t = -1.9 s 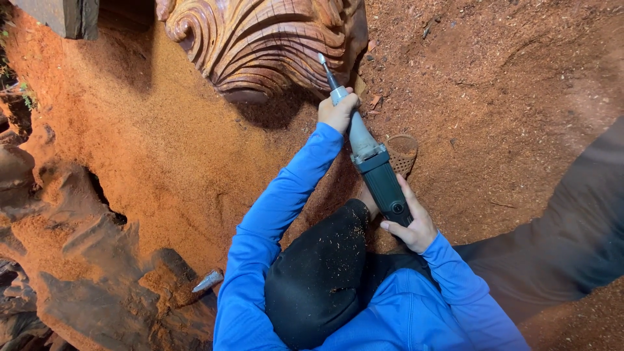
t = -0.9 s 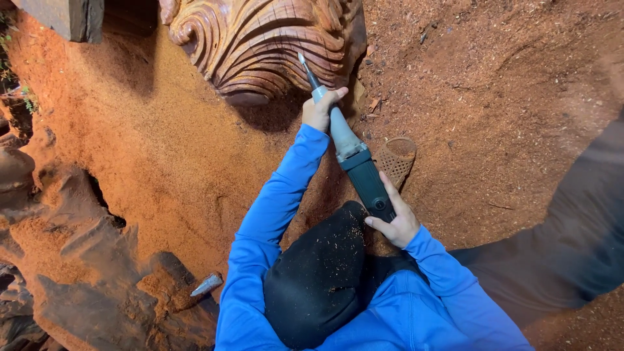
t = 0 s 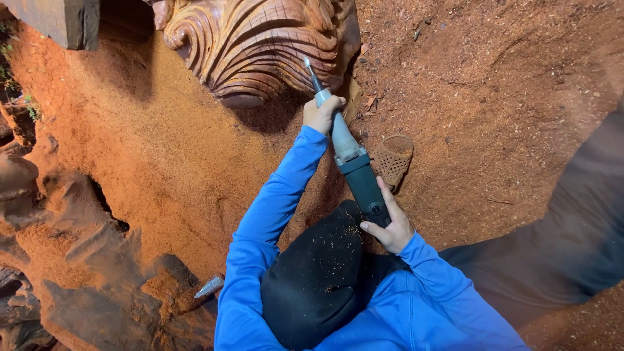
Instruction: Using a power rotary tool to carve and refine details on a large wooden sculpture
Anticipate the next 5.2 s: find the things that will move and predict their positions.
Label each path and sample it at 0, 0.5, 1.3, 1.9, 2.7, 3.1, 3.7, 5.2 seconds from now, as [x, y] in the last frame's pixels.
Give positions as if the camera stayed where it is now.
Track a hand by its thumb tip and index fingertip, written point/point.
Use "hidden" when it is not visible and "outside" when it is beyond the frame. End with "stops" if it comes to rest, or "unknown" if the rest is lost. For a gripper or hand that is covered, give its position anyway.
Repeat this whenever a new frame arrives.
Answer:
green and grey rotary grinder: [350, 155] [364, 160] [368, 143] [368, 147] [363, 151] [354, 147] [364, 152] [372, 131]
left hand: [342, 98]/[340, 98] [361, 102]/[349, 93] [361, 91]/[343, 101] [357, 97]/[334, 95] [350, 97]/[336, 99] [337, 90]/[330, 101] [354, 98]/[332, 94] [363, 79]/[348, 86]
right hand: [360, 224]/[378, 176] [368, 228]/[389, 182] [373, 204]/[387, 160] [377, 209]/[389, 165] [376, 212]/[387, 165] [371, 207]/[380, 158] [376, 214]/[388, 168] [388, 193]/[399, 141]

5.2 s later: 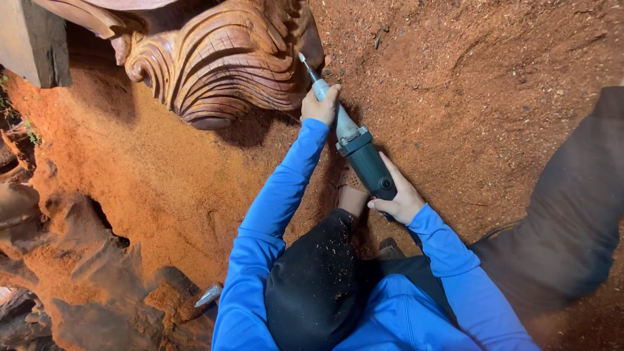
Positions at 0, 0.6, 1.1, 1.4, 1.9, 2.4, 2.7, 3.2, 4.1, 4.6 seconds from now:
green and grey rotary grinder: [352, 139] [352, 140] [352, 141] [352, 143] [350, 147] [350, 148] [348, 149] [341, 152] stops
left hand: [341, 86]/[328, 93] [339, 85]/[327, 93] [337, 88]/[326, 97] [336, 90]/[324, 97] [333, 94]/[318, 96] [332, 95]/[313, 92] [330, 95]/[309, 86] [321, 95]/[308, 87] [332, 99]/[321, 102] [332, 103]/[322, 106]
right hand: [368, 204]/[377, 151] [367, 204]/[377, 150] [370, 205]/[379, 150] [370, 206]/[379, 151] [370, 208]/[378, 153] [370, 209]/[378, 155] [370, 211]/[376, 156] [363, 212]/[368, 157] [348, 217]/[359, 162] [349, 219]/[359, 165]

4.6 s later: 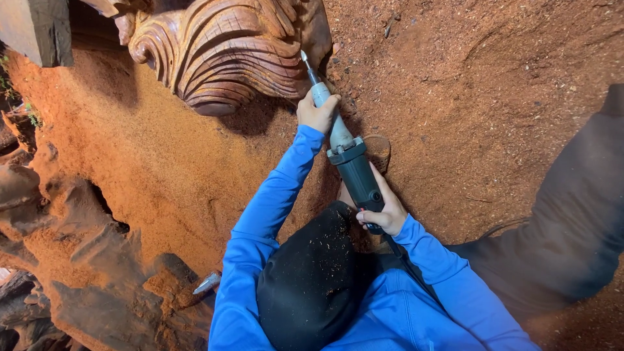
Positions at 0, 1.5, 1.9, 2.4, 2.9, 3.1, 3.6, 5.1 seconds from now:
green and grey rotary grinder: [346, 149] [346, 155] [346, 156] [340, 154] [337, 152] [336, 150] [328, 147] [355, 137]
left hand: [340, 96]/[330, 99] [344, 103]/[321, 84] [341, 106]/[320, 82] [330, 102]/[317, 80] [326, 98]/[317, 79] [325, 97]/[319, 81] [312, 91]/[312, 87] [344, 85]/[333, 89]
right hand: [354, 215]/[366, 160] [355, 220]/[369, 167] [356, 221]/[369, 167] [354, 218]/[366, 164] [349, 218]/[362, 162] [351, 216]/[362, 160] [348, 212]/[354, 155] [379, 208]/[383, 149]

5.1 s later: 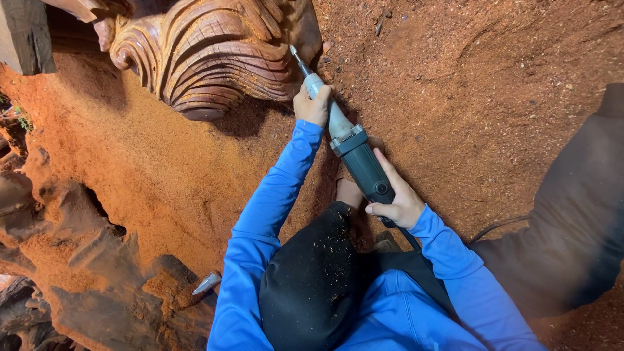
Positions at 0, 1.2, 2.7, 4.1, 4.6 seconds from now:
green and grey rotary grinder: [347, 138] [348, 146] [347, 150] [348, 153] [336, 152]
left hand: [335, 84]/[324, 88] [335, 93]/[317, 80] [335, 96]/[312, 76] [321, 104]/[305, 78] [305, 102]/[308, 94]

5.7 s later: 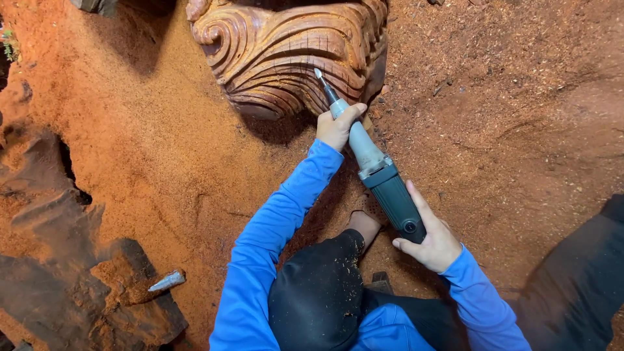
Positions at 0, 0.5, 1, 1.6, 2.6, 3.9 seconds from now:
green and grey rotary grinder: [375, 169] [383, 181] [389, 188] [392, 190] [394, 188] [385, 176]
left hand: [362, 107]/[358, 115] [379, 121]/[370, 112] [385, 130]/[370, 116] [391, 135]/[372, 124] [395, 134]/[371, 123] [387, 125]/[373, 119]
right hand: [392, 244]/[405, 177] [394, 255]/[412, 192] [398, 262]/[417, 201] [402, 263]/[421, 205] [401, 260]/[421, 203] [387, 241]/[409, 192]

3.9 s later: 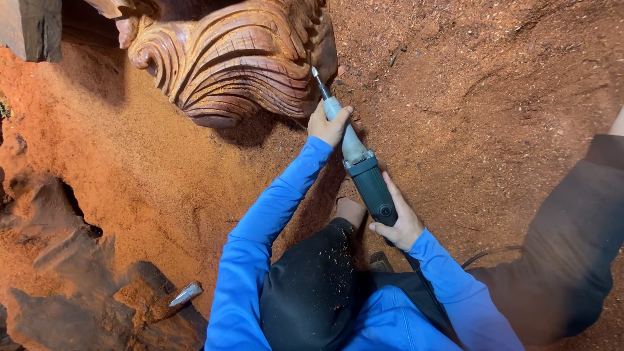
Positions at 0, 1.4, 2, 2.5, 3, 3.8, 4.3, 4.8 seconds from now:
green and grey rotary grinder: [359, 161] [348, 177] [348, 179] [343, 182] [343, 189] [339, 190] [332, 188] [323, 185]
left hand: [352, 108]/[338, 104] [350, 123]/[336, 113] [349, 125]/[326, 105] [341, 128]/[326, 107] [348, 135]/[337, 118] [342, 134]/[326, 111] [331, 130]/[324, 110] [322, 126]/[318, 110]
right hand: [371, 226]/[384, 173] [347, 245]/[368, 191] [353, 244]/[372, 192] [347, 246]/[365, 194] [347, 262]/[368, 205] [350, 267]/[359, 207] [335, 260]/[354, 202] [326, 257]/[344, 198]

